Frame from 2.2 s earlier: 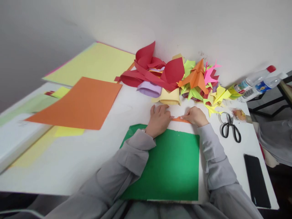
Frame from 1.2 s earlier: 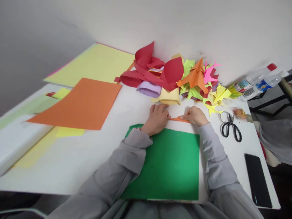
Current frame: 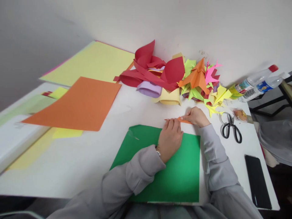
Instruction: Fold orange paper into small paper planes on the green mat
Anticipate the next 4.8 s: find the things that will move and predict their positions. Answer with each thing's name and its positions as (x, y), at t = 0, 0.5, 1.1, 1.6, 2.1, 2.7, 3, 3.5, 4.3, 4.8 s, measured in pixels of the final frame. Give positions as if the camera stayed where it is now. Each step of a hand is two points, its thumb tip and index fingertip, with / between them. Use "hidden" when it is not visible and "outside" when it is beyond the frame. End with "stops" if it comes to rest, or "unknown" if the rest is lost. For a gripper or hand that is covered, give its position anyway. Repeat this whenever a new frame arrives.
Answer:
left hand: (182, 131)/(179, 121) (184, 132)/(182, 121) (186, 134)/(184, 121) (186, 135)/(184, 122) (186, 135)/(184, 121) (185, 134)/(183, 122) (185, 133)/(183, 122) (185, 131)/(182, 122) (180, 131)/(179, 121) (175, 121)/(177, 121)
right hand: (180, 119)/(186, 120) (181, 113)/(188, 117) (185, 114)/(196, 109) (186, 113)/(196, 109) (191, 115)/(192, 110) (197, 126)/(193, 126) (197, 127)/(192, 123) (186, 128)/(182, 120) (180, 124)/(178, 121) (181, 121)/(178, 121)

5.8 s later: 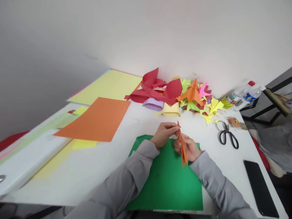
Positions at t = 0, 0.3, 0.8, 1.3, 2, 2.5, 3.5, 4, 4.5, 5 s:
left hand: (180, 129)/(180, 129) (182, 135)/(182, 134) (182, 133)/(180, 134) (180, 128)/(178, 131) (181, 129)/(178, 133) (179, 128)/(175, 135) (181, 129)/(173, 136) (179, 126)/(176, 135) (183, 132)/(178, 136) (182, 131)/(175, 137)
right hand: (181, 136)/(180, 140) (183, 137)/(182, 144) (177, 138)/(179, 145) (177, 138)/(179, 145) (177, 138)/(179, 145) (175, 139)/(180, 146) (175, 139)/(180, 146) (175, 140)/(179, 146) (178, 138)/(177, 144) (175, 139)/(179, 145)

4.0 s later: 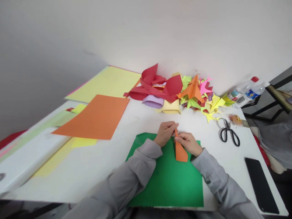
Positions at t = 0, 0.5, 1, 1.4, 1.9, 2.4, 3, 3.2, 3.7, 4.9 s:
folded orange paper plane: (179, 145) (181, 145) (179, 146) (180, 145) (179, 146) (180, 146) (185, 146) (185, 145) (187, 146) (180, 147)
left hand: (179, 124)/(176, 133) (183, 130)/(178, 134) (183, 128)/(175, 135) (177, 121)/(180, 130) (181, 125)/(179, 132) (177, 120)/(178, 127) (180, 123)/(183, 126) (181, 123)/(183, 126) (183, 125)/(181, 130) (181, 124)/(180, 127)
right hand: (175, 138)/(179, 143) (179, 135)/(177, 142) (176, 137)/(179, 143) (177, 136)/(177, 142) (175, 137)/(181, 143) (176, 137)/(179, 143) (184, 134)/(182, 142) (184, 134)/(182, 142) (185, 133)/(183, 142) (177, 136)/(184, 144)

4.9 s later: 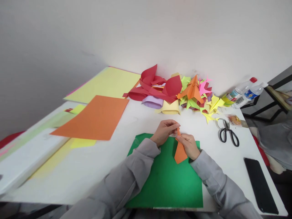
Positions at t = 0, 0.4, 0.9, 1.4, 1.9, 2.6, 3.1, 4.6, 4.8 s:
left hand: (180, 125)/(179, 128) (179, 123)/(179, 127) (181, 127)/(179, 127) (181, 128)/(181, 128) (180, 126)/(180, 129) (183, 127)/(180, 133) (185, 130)/(180, 134) (184, 131)/(178, 135) (183, 128)/(178, 133)

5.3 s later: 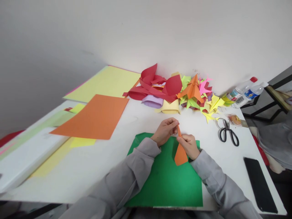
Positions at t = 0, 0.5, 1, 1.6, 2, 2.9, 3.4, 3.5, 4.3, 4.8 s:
folded orange paper plane: (180, 148) (180, 146) (180, 144) (179, 147) (179, 147) (179, 144) (180, 142) (182, 140) (185, 135) (187, 132)
left hand: (179, 122)/(177, 125) (182, 124)/(179, 126) (183, 129)/(182, 129) (180, 124)/(180, 128) (180, 123)/(180, 126) (182, 131)/(182, 130) (181, 129)/(179, 129) (183, 130)/(181, 130) (186, 135)/(177, 139) (185, 137)/(177, 140)
right hand: (177, 137)/(186, 146) (178, 136)/(187, 145) (179, 135)/(184, 141) (176, 138)/(184, 144) (176, 137)/(184, 144) (180, 134)/(178, 141) (179, 133)/(180, 140) (182, 131)/(180, 137) (187, 128)/(185, 134) (188, 126)/(188, 129)

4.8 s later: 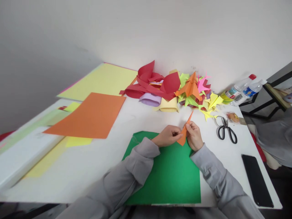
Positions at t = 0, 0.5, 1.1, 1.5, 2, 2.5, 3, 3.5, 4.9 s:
folded orange paper plane: (185, 130) (186, 130) (176, 122) (173, 124) (176, 123) (180, 136) (185, 139) (180, 141) (182, 143)
left hand: (184, 135)/(175, 138) (184, 135)/(174, 138) (179, 122)/(174, 129) (175, 119)/(174, 122) (174, 118)/(173, 120) (173, 130)/(174, 124) (177, 145)/(179, 144) (174, 142)/(178, 141) (182, 148)/(180, 150)
right hand: (186, 124)/(186, 127) (186, 125)/(187, 127) (178, 129)/(180, 134) (181, 126)/(181, 131) (187, 123)/(186, 127) (189, 132)/(189, 137) (198, 130)/(191, 128) (185, 143)/(181, 139) (187, 149)/(186, 151)

